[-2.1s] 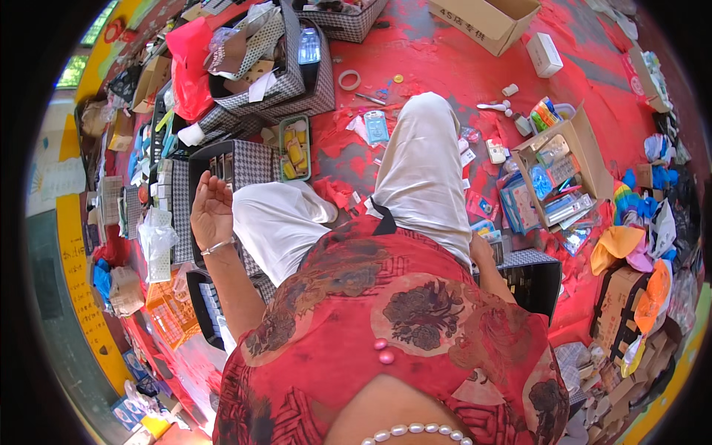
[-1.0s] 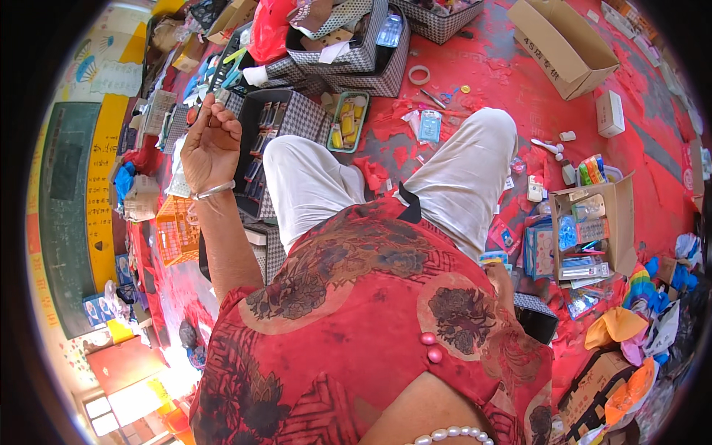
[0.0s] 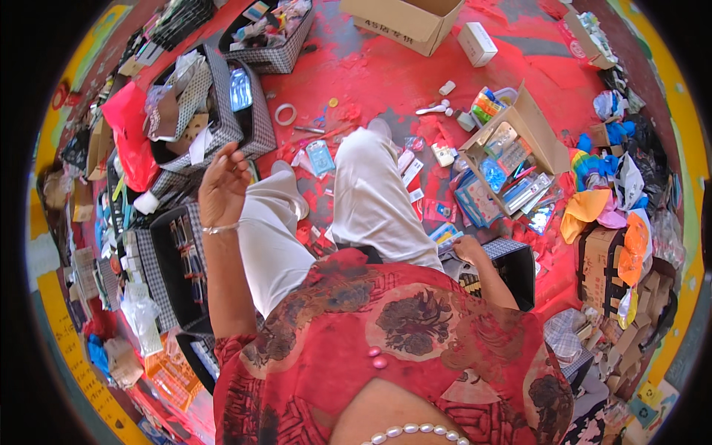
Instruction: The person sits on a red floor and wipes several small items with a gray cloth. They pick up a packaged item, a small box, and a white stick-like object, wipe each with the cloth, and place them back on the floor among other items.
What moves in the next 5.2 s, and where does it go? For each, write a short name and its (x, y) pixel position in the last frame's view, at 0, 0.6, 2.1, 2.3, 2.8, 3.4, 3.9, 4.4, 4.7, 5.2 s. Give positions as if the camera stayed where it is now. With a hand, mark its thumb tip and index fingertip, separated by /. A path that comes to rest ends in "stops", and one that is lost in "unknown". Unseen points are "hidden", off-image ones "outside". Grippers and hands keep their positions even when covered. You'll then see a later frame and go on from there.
gray cloth: hidden hidden (423, 175) (433, 188) (427, 207) (410, 205) (433, 203) (456, 242) (433, 247) (408, 248)
slim red and white box: (412, 171) (412, 171) (412, 171) (412, 171) (412, 171) (424, 164) (440, 158) (470, 208) (464, 208) (439, 214)
flat pale pink packet: (405, 160) hidden (433, 148) (444, 158) (443, 177) (446, 185) stops
left hand: (221, 161)/(232, 145) (260, 118)/(278, 107) (267, 118)/(284, 117) (267, 118)/(283, 116) (274, 119)/(287, 119) (274, 120)/(288, 120) (275, 113)/(291, 108) (276, 113)/(288, 109) (301, 112)/(313, 112) (336, 113)/(347, 115)
right hand: (455, 246)/(455, 246) (453, 236)/(453, 238) (433, 156)/(443, 162) (446, 171)/(455, 176) (432, 183)/(443, 188) (418, 186)/(422, 186) (440, 183)/(439, 184) (461, 224)/(465, 228) (442, 226)/(452, 234) (416, 232)/(422, 236)

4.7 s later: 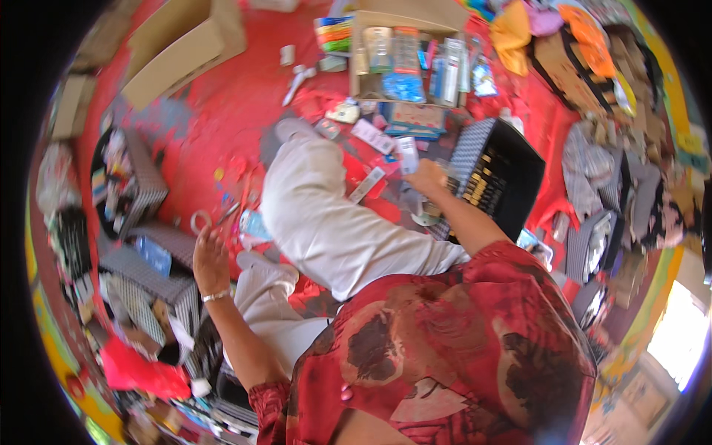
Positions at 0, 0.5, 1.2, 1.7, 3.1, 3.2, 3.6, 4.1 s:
gray cloth: (414, 201) (395, 221) (392, 188) (390, 166) hidden hidden hidden (386, 169)
slim red and white box: (407, 155) (394, 174) (374, 117) (370, 121) (359, 125) (359, 126) (354, 139) (373, 120)
left hand: (198, 241)/(206, 226) (218, 211)/(228, 198) (224, 215)/(233, 205) (229, 213)/(237, 203) (232, 216)/(240, 209) stops
right hand: (404, 178)/(420, 173) (389, 203)/(397, 198) (394, 139)/(396, 136) (387, 141)/(391, 135) (372, 142)/(373, 134) (371, 144)/(373, 136) (364, 158)/(366, 147) (377, 152)/(374, 145)

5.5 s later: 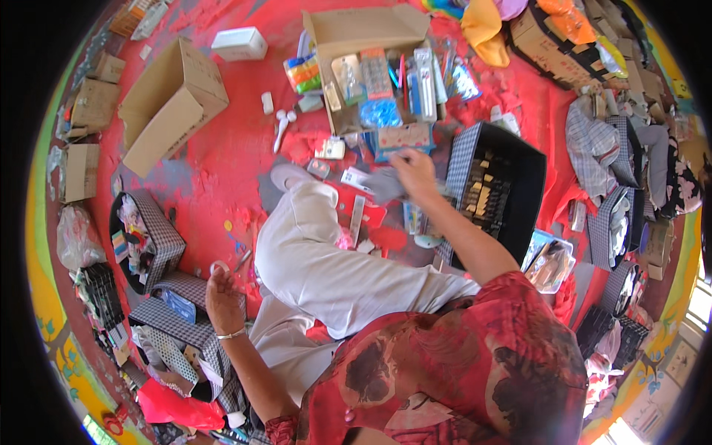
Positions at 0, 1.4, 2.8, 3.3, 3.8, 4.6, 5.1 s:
gray cloth: (385, 185) (188, 293) (207, 310) (200, 225) (186, 261) (202, 280) (184, 313)
left hand: (209, 279)/(217, 266) (181, 294)/(183, 278) (185, 309)/(186, 283) (173, 321)/(168, 283) (184, 309)/(178, 274) (180, 318)/(165, 285) (171, 311)/(174, 291)
right hand: (389, 160)/(393, 162) (177, 291)/(180, 289) (197, 320)/(189, 318) (185, 210)/(181, 222) (165, 246)/(162, 261) (199, 276)/(186, 271) (171, 305)/(165, 297)

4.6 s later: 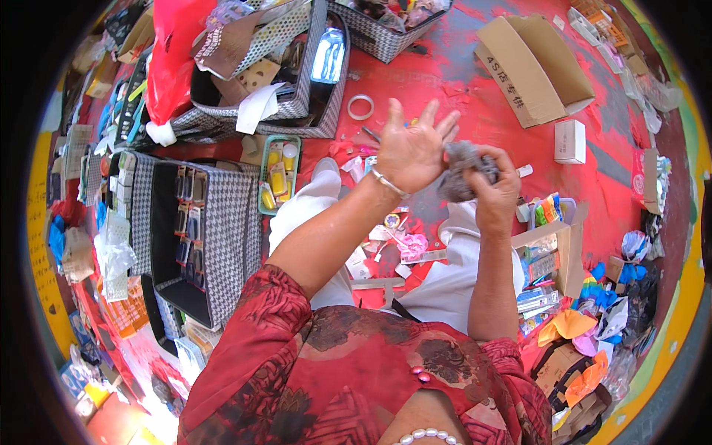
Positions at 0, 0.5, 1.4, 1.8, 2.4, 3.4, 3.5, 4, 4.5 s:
gray cloth: (466, 170) (428, 133) (372, 111) (325, 132) (327, 130) (425, 204) (421, 208) (439, 207) (445, 203)
blue carded package with white back: (370, 166) (370, 166) (370, 166) (370, 166) (401, 179) (469, 169) (468, 173) (470, 165) (500, 171)
clear bag of pink brushes: (354, 168) (354, 168) (354, 168) (354, 168) (400, 174) (485, 186) (487, 191) (492, 181) (491, 166)
left hand: (393, 102)/(455, 105) (431, 110)/(446, 116) (331, 66)/(362, 69) (288, 105)/(311, 98) (296, 102)/(320, 95) (459, 163)/(459, 180) (459, 169)/(458, 182) (461, 164)/(466, 176) (462, 152)/(470, 164)
right hand: (473, 171)/(477, 152) (465, 136)/(461, 117) (415, 148)/(415, 147) (361, 183)/(355, 170) (404, 182)/(406, 177) (476, 182)/(471, 166) (481, 186)/(473, 166) (489, 171)/(489, 147) (518, 154)/(515, 149)

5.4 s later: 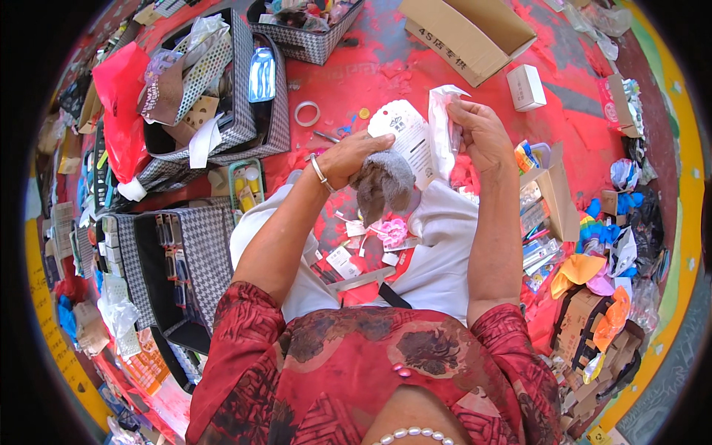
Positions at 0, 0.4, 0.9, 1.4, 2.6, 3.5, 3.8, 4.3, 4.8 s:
gray cloth: (385, 185) (385, 185) (391, 186) (387, 176) (383, 164) (364, 147) (357, 150) (392, 138) (372, 121)
blue carded package with white back: (404, 139) (408, 138) (431, 155) (421, 120) (450, 100) (458, 222) (450, 227) (475, 201) hidden
clear bag of pink brushes: (445, 131) (455, 135) (398, 124) (386, 115) (379, 110) (360, 96) (352, 98) (370, 94) (353, 81)
left hand: (395, 137)/(404, 144) (396, 138)/(404, 143) (402, 133)/(407, 141) (387, 125)/(398, 128) (372, 118)/(382, 121) (341, 101)/(363, 107) (334, 101)/(360, 109) (362, 96)/(389, 102) (345, 83)/(377, 83)
right hand: (449, 103)/(443, 110) (457, 98)/(450, 105) (416, 110)/(414, 114) (435, 119)/(423, 119) (472, 101)/(463, 97) (461, 235)/(463, 228) (453, 236)/(455, 230) (501, 183)/(497, 178) (386, 138)/(386, 117)

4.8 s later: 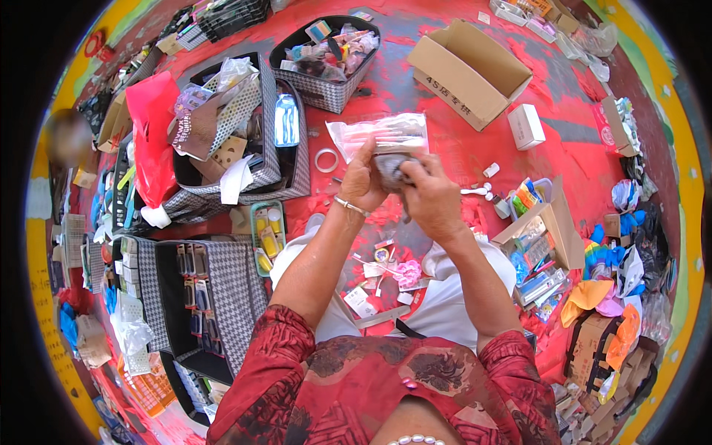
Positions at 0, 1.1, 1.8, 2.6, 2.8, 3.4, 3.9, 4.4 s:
gray cloth: (394, 170) (438, 136) (450, 162) (396, 157) (464, 157) (454, 194) (463, 196) (444, 173)
clear bag of pink brushes: (378, 135) (383, 152) (395, 159) (413, 206) (410, 191) (420, 180) (427, 181) (405, 158)
left hand: (371, 136)/(397, 136) (374, 141)/(386, 137) (381, 139)/(395, 144) (426, 200)/(433, 187) (425, 203)/(431, 192) (421, 200)/(427, 196) (382, 135)/(421, 170) (410, 174)/(424, 155)
right hand: (406, 185)/(407, 167) (448, 152)/(446, 139) (465, 137)/(451, 140) (420, 155)/(420, 143) (478, 130)/(471, 136) (444, 140)/(433, 147) (459, 138)/(448, 144) (465, 122)/(449, 137)

